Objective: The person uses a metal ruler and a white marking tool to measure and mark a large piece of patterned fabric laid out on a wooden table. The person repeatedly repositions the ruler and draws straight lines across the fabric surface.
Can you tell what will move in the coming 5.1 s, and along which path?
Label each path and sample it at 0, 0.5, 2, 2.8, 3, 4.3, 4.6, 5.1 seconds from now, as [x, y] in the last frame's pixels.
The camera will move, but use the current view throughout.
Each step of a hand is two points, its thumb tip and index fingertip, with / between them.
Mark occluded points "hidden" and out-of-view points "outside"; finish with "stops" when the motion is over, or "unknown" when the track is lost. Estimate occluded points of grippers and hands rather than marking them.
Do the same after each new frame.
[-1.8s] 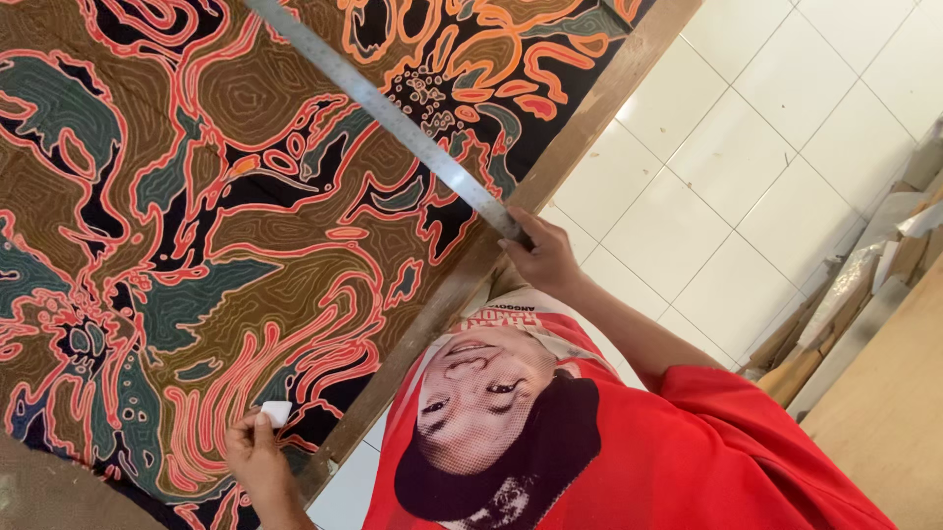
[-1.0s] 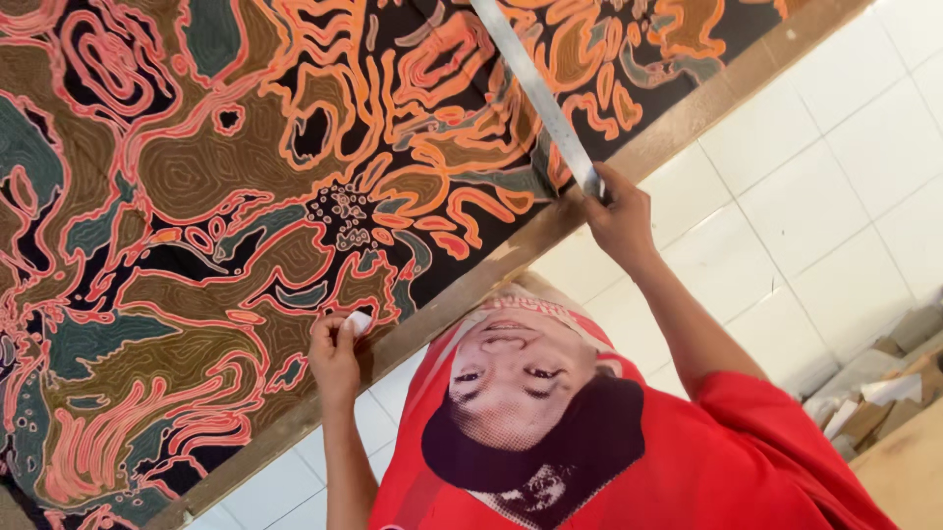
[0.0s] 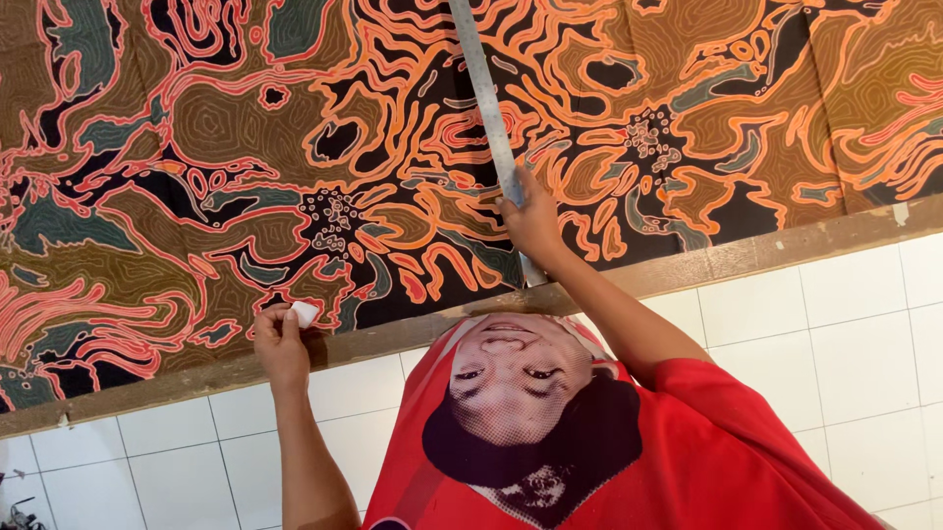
long metal ruler: [486, 96] [473, 117] [481, 163] [481, 174] [485, 172] [480, 188] stops
white tailor's chalk: [304, 314] [309, 304] [310, 308] [311, 310] [310, 311] [564, 250] [593, 266] hidden
left hand: [290, 311]/[290, 313] [297, 303]/[297, 306] [298, 306]/[297, 309] [299, 307]/[299, 309] [297, 305]/[297, 306] [478, 258]/[470, 233] [486, 267]/[479, 228] [490, 273]/[480, 233]
right hand: [500, 199]/[519, 166] [481, 210]/[497, 180] [487, 246]/[497, 215] [499, 283]/[507, 244] [506, 280]/[511, 241] [569, 246]/[567, 237] [608, 259]/[606, 259] [511, 284]/[514, 258]

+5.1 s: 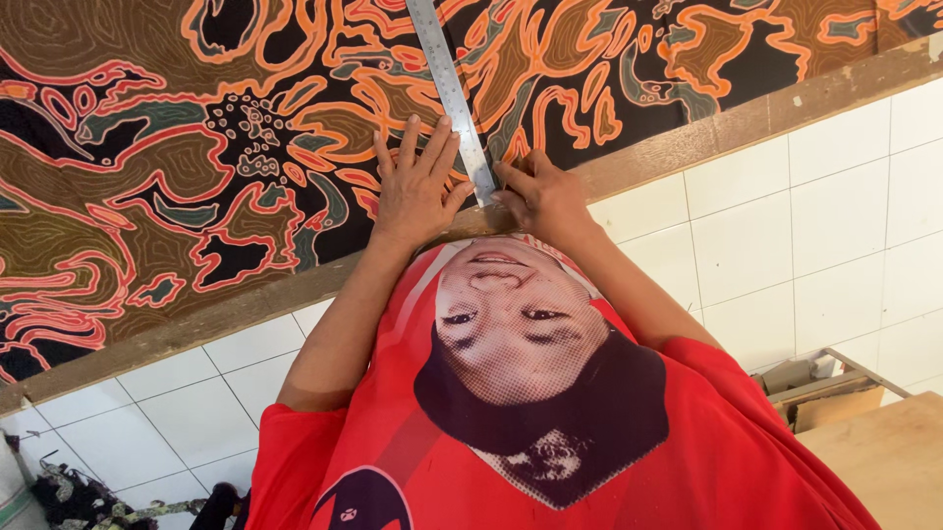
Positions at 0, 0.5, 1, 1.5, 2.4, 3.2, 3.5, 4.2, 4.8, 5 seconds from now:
long metal ruler: [445, 77] [441, 55] [429, 28] outside outside outside outside outside [411, 20] [412, 30]
left hand: [471, 187]/[452, 137] [472, 180]/[454, 141] [474, 168]/[462, 123] [472, 165]/[460, 118] [466, 159]/[454, 118] [437, 54]/outside [436, 54]/outside [437, 59]/[418, 2] [433, 66]/[409, 10] [434, 64]/[410, 7]
right hand: [498, 198]/[498, 166] [494, 205]/[487, 171] [526, 170]/[536, 135] [496, 201]/[493, 173] [491, 204]/[488, 173] [494, 200]/[489, 172] [493, 201]/[487, 172] [493, 206]/[488, 177] stops

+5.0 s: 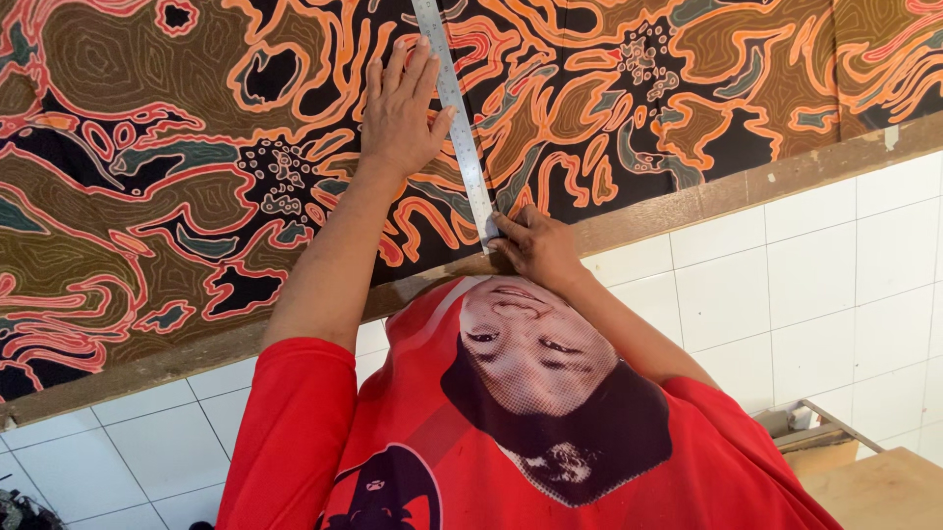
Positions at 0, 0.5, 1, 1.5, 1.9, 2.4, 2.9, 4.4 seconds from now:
white tailor's chalk: hidden [516, 133] [459, 31] [450, 11] [484, 116] [524, 239] [468, 54] outside
left hand: [449, 109]/[432, 57] [453, 104]/[434, 52] [452, 111]/[432, 61] [453, 114]/[431, 61] [457, 114]/[437, 63] [463, 109]/[444, 57] [455, 123]/[434, 69] [425, 69]/[414, 38]
right hand: [494, 246]/[494, 217] [512, 126]/[512, 124] [457, 30]/[465, 4] [445, 9]/outside [478, 123]/[483, 117] [527, 250]/[525, 225] [468, 64]/[474, 33] outside

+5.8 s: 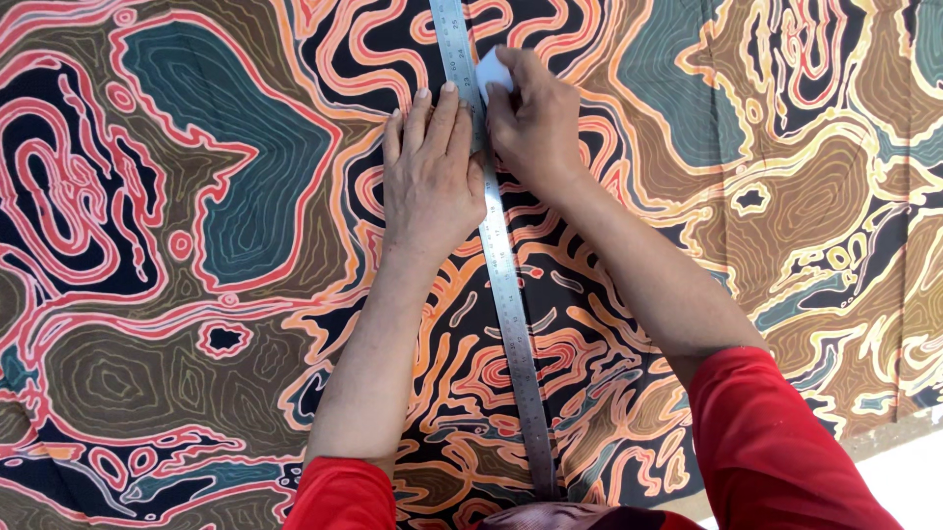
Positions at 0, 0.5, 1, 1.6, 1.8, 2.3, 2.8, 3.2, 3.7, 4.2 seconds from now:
white tailor's chalk: [494, 72] [490, 83] hidden hidden hidden hidden hidden [511, 88] [628, 301] [587, 301]
left hand: [474, 159]/[460, 105] [469, 160]/[457, 105] [463, 135]/[442, 74] [396, 15]/outside [390, 8]/outside outside [443, 91]/[420, 14] [482, 114]/[473, 50] [527, 133]/[523, 76] [522, 289]/[514, 253]
right hand: [494, 82]/[501, 55] [490, 88]/[500, 66] outside outside outside outside outside [512, 102]/[514, 57] [629, 314]/[634, 284] [587, 312]/[599, 288]

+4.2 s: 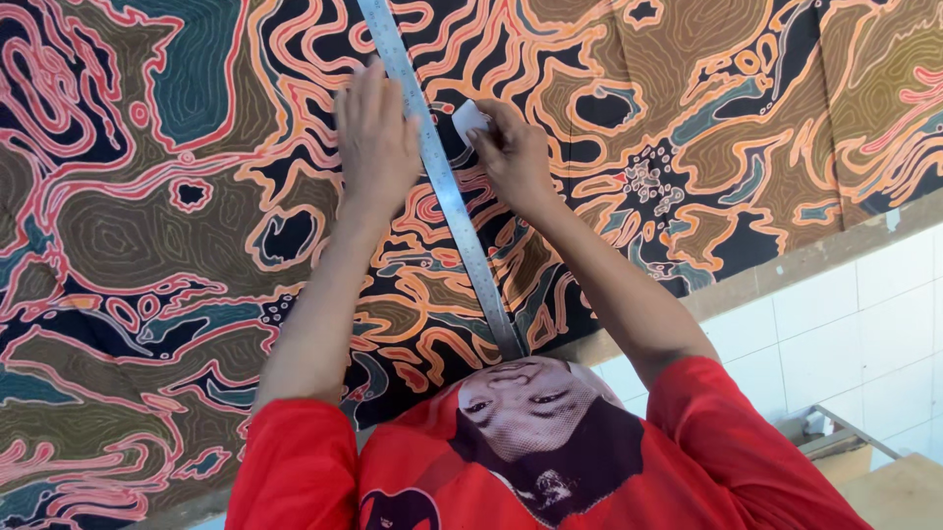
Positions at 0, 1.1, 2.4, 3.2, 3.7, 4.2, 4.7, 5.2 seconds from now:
long metal ruler: [433, 155] [433, 155] [466, 172] [347, 209] [233, 268] [229, 271] [271, 289] [277, 299]
left hand: [416, 126]/[395, 83] [473, 307]/[459, 257] [498, 321]/[488, 302] [386, 356]/[397, 370] [329, 431]/[347, 433] [318, 417]/[337, 418] [339, 395]/[344, 406] [350, 384]/[336, 408]
right hand: [472, 132]/[479, 107] [492, 291]/[487, 270] [537, 336]/[533, 329] [507, 354]/[501, 347] [494, 358]/[492, 346] [551, 317]/[554, 311] [611, 256]/[614, 247] [675, 221]/[669, 202]

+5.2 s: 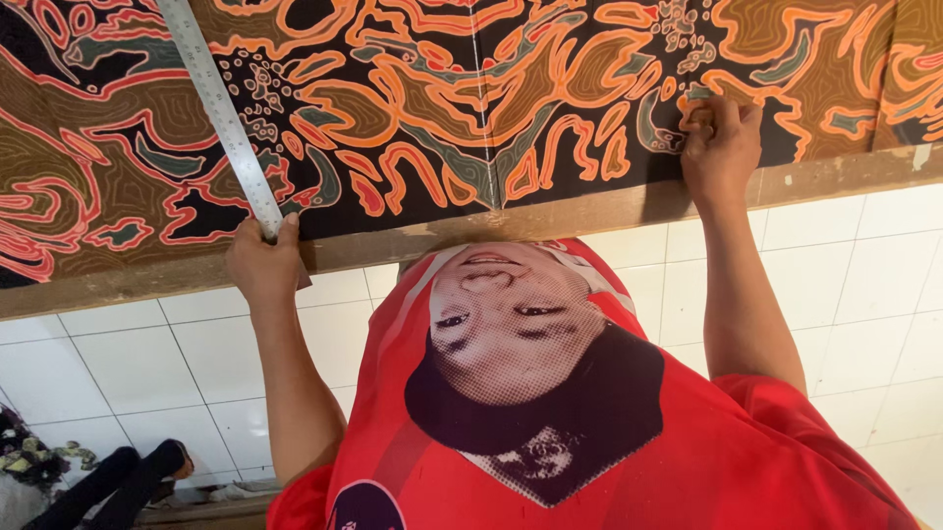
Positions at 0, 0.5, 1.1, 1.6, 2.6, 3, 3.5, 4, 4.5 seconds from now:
long metal ruler: [215, 94] [182, 22] outside outside [126, 102] [93, 153] outside outside outside
left hand: [294, 218]/[277, 238] [295, 210]/[277, 232] [303, 207]/[289, 231] [308, 216]/[292, 240] [251, 272]/[243, 294] [210, 336]/[200, 355] [87, 289]/[77, 293] outside outside
right hand: [706, 128]/[707, 103] [791, 96]/[799, 73] [846, 19]/[860, 6] outside [412, 196]/[408, 189] [275, 266]/[268, 254] [64, 268]/[48, 217] [53, 226]/[56, 180] [1, 219]/outside

